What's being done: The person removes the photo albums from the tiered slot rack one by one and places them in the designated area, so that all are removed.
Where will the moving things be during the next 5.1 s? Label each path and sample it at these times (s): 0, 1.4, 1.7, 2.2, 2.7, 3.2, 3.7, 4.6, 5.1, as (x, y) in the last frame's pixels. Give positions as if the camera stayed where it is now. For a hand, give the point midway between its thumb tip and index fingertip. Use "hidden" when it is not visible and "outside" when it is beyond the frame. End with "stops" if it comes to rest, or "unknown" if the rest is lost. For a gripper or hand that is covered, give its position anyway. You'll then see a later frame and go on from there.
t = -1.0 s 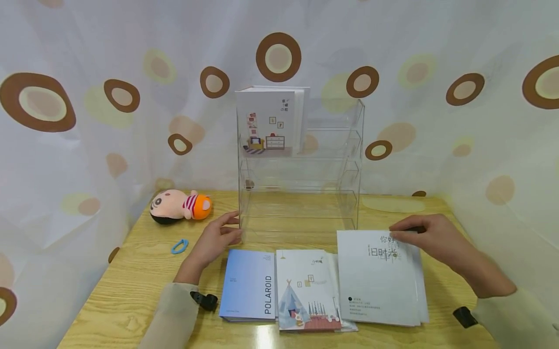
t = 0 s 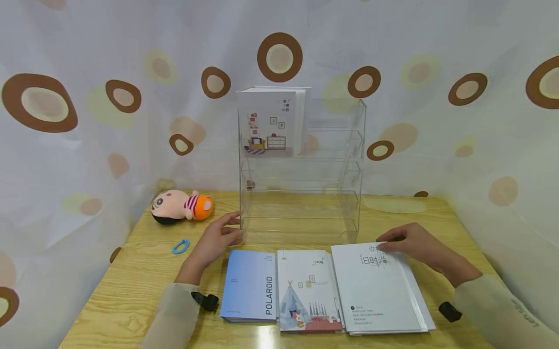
right hand: (380, 242) (377, 247) (377, 248) (378, 246) (379, 246) (375, 227) (363, 191) (330, 130) (318, 108)

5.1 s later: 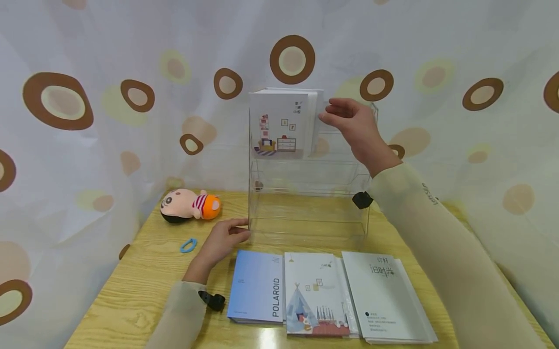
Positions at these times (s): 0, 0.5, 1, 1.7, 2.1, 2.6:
right hand: (329, 110) (313, 101) (310, 97) (308, 95) (308, 89) (309, 87)

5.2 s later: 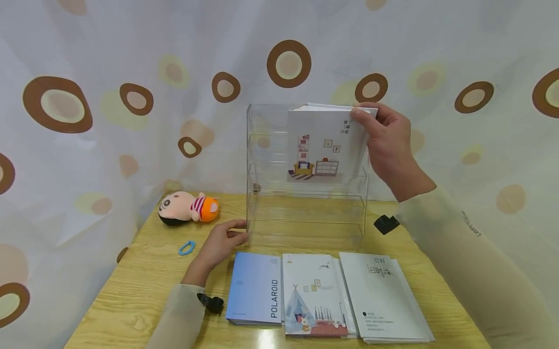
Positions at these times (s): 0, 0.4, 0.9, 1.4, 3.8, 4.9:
white photo album with sofa and dresser illustration: (328, 145) (348, 169) (385, 198) (410, 227) (457, 287) hidden
right hand: (355, 112) (376, 135) (414, 164) (439, 194) (467, 238) unknown

